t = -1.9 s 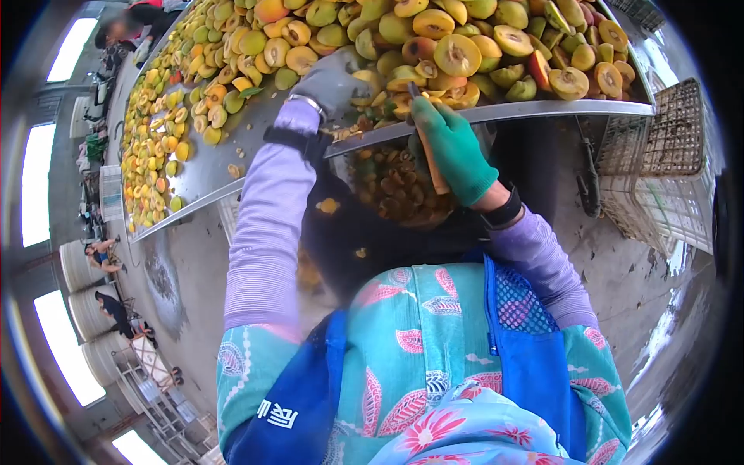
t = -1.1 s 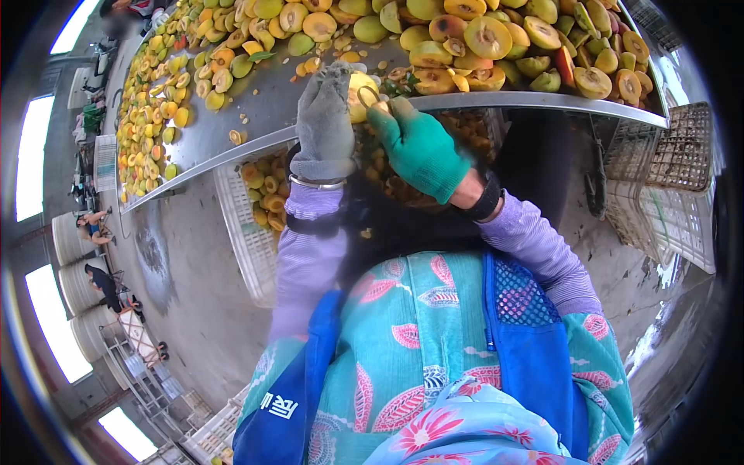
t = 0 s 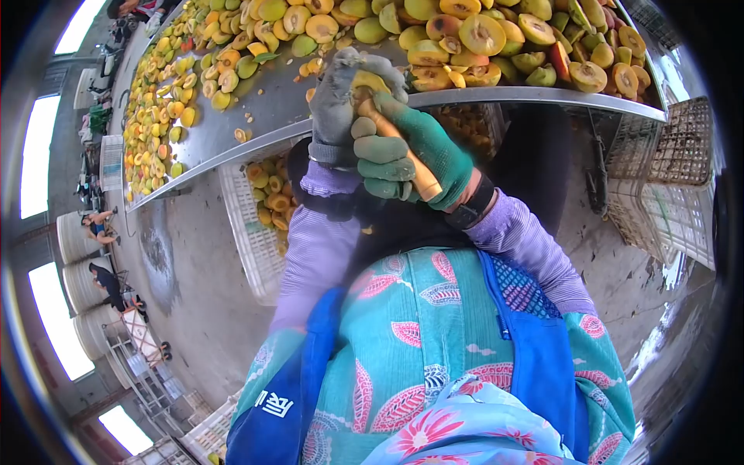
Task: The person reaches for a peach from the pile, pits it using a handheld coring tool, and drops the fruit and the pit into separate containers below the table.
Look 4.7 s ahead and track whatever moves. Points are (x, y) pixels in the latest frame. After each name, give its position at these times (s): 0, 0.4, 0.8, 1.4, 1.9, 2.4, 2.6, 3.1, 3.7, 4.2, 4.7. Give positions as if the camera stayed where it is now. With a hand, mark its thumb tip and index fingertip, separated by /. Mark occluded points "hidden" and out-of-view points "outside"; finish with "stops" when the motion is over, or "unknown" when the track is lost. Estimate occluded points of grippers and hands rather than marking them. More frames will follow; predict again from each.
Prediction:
wooden-handled coring tool: (398, 146) (405, 147) (423, 124) (370, 109) (378, 116) (386, 148) (395, 154) (393, 148) (408, 111) (391, 97) (379, 117)
yellow peach half: hidden hidden (321, 26) (349, 97) (363, 97) (371, 88) (382, 90) (294, 138) hidden hidden hidden
yellow peach half: hidden hidden hidden hidden hidden hidden hidden hidden (300, 26) (342, 98) (363, 102)
left hand: (341, 57)/(376, 61) (260, 102)/(253, 102) (336, 40)/(316, 19) (325, 73)/(352, 71) (335, 71)/(353, 66) (349, 60)/(370, 61) (368, 59)/(385, 72) (293, 114)/(298, 111) (309, 32)/(296, 18) (361, 108)/(358, 79) (334, 84)/(344, 74)
right hand: (382, 94)/(372, 130) (393, 104)/(384, 129) (416, 80)/(401, 106) (360, 113)/(376, 111) (362, 113)/(364, 126) (367, 100)/(360, 128) (378, 100)/(365, 130) (385, 101)/(374, 136) (394, 68)/(394, 91) (373, 95)/(388, 102) (372, 118)/(381, 139)

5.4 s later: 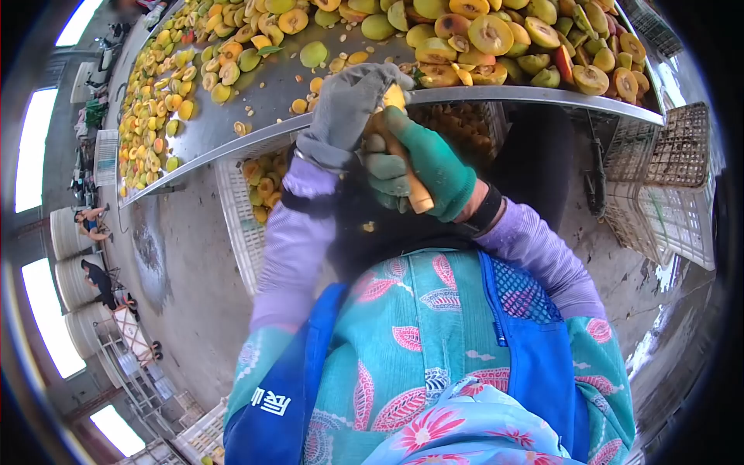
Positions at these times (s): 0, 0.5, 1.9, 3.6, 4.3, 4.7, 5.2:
wooden-handled coring tool: (402, 159) (390, 182) (429, 115) (457, 70) (390, 105) (395, 146) (404, 152)
yellow peach half: (392, 99) (380, 112) hidden hidden hidden hidden hidden
green-skinned peach half: (313, 55) (313, 55) (326, 47) hidden hidden hidden hidden
yellow peach half: hidden hidden hidden (381, 21) (382, 81) (389, 75) (395, 87)
left hand: (383, 69)/(400, 81) (366, 77)/(389, 85) (319, 54)/(330, 40) (378, 30)/(380, 16) (358, 57)/(374, 60) (378, 45)/(392, 56) (390, 59)/(404, 68)
right hand: (387, 112)/(373, 148) (373, 126)/(368, 172) (409, 78)/(406, 107) (448, 61)/(442, 76) (377, 111)/(391, 114) (380, 92)/(373, 124) (391, 98)/(382, 137)

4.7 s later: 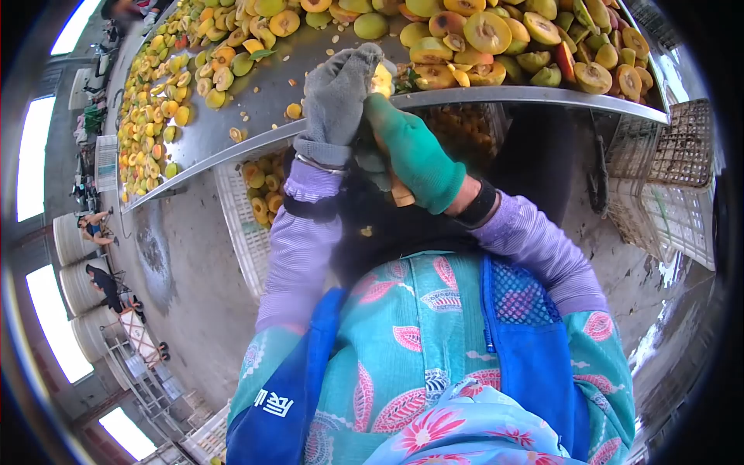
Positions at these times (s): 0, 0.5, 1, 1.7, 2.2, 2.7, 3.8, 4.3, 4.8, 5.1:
wooden-handled coring tool: (387, 157) (395, 166) (424, 154) (401, 84) (385, 107) (396, 106) (409, 128) (410, 145) (407, 134) (414, 141)
yellow peach half: (380, 81) (386, 95) hidden hidden hidden hidden hidden hidden hidden hidden
green-skinned peach half: (371, 26) (371, 26) (371, 26) (358, 64) (370, 85) (384, 82) (393, 70) (407, 80) (401, 70) (327, 104)
left hand: (367, 51)/(384, 61) (379, 66)/(396, 74) (231, 154)/(228, 151) (349, 52)/(369, 44) (334, 56)/(377, 65) (356, 56)/(383, 62) (367, 35)/(401, 54) (421, 54)/(422, 53) (391, 32)/(426, 62) (303, 86)/(346, 86)
right hand: (370, 101)/(365, 135) (381, 109)/(372, 151) (409, 114)/(411, 143) (395, 83)/(402, 101) (376, 110)/(383, 121) (385, 104)/(377, 121) (394, 85)/(385, 121) (393, 90)/(382, 123) (397, 77)/(395, 119) (404, 88)/(403, 129)

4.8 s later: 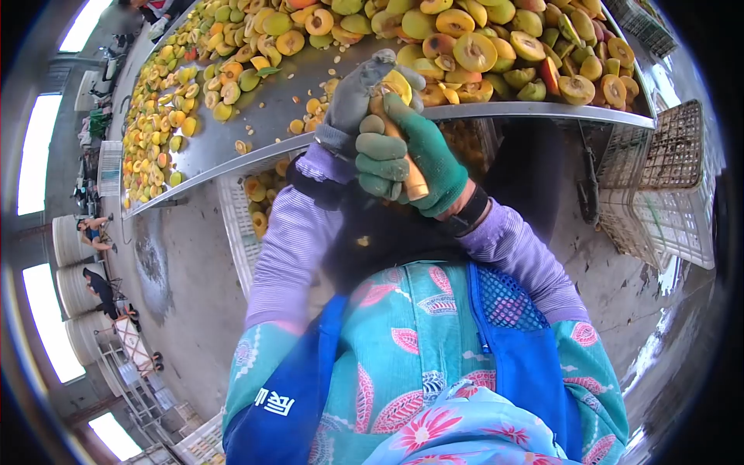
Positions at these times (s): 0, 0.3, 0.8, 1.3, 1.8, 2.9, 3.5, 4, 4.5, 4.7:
wooden-handled coring tool: (398, 144) (403, 149) (391, 88) (382, 51) hidden (396, 114) (363, 121) (379, 135) (395, 189) (396, 183)
green-skinned peach half: (394, 88) (327, 121) hidden hidden hidden hidden hidden hidden hidden hidden
yellow peach half: hidden hidden hidden hidden hidden (286, 101) (325, 105) (362, 124) (377, 127) (382, 114)
heap of peach pits and scraps: hidden hidden (328, 108) (384, 130) hidden hidden hidden hidden hidden hidden
left hand: (385, 55)/(417, 81) (307, 101)/(346, 103) (284, 109)/(274, 112) (364, 117)/(366, 104) (449, 80)/(446, 34) (287, 109)/(283, 83) (336, 109)/(327, 89) (341, 107)/(360, 100) (359, 101)/(379, 103) (362, 92)/(382, 91)
right hand: (389, 94)/(387, 131) (395, 103)/(393, 138) (348, 71)/(362, 72) (372, 51)/(388, 64) (485, 13)/(505, 20) (387, 120)/(393, 118) (361, 131)/(382, 129) (369, 141)/(374, 153) (371, 147)/(368, 176) (382, 136)/(376, 172)

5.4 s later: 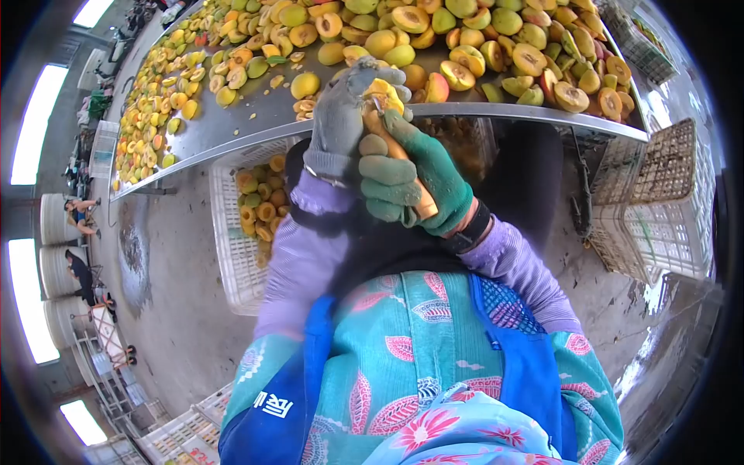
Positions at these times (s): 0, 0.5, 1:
wooden-handled coring tool: (399, 159) (395, 179) (411, 181)
yellow peach half: (382, 98) (378, 124) hidden
left hand: (368, 66)/(396, 81) (374, 103)/(389, 113) (290, 99)/(274, 95)
right hand: (391, 116)/(390, 152) (380, 139)/(368, 178) (409, 144)/(397, 167)

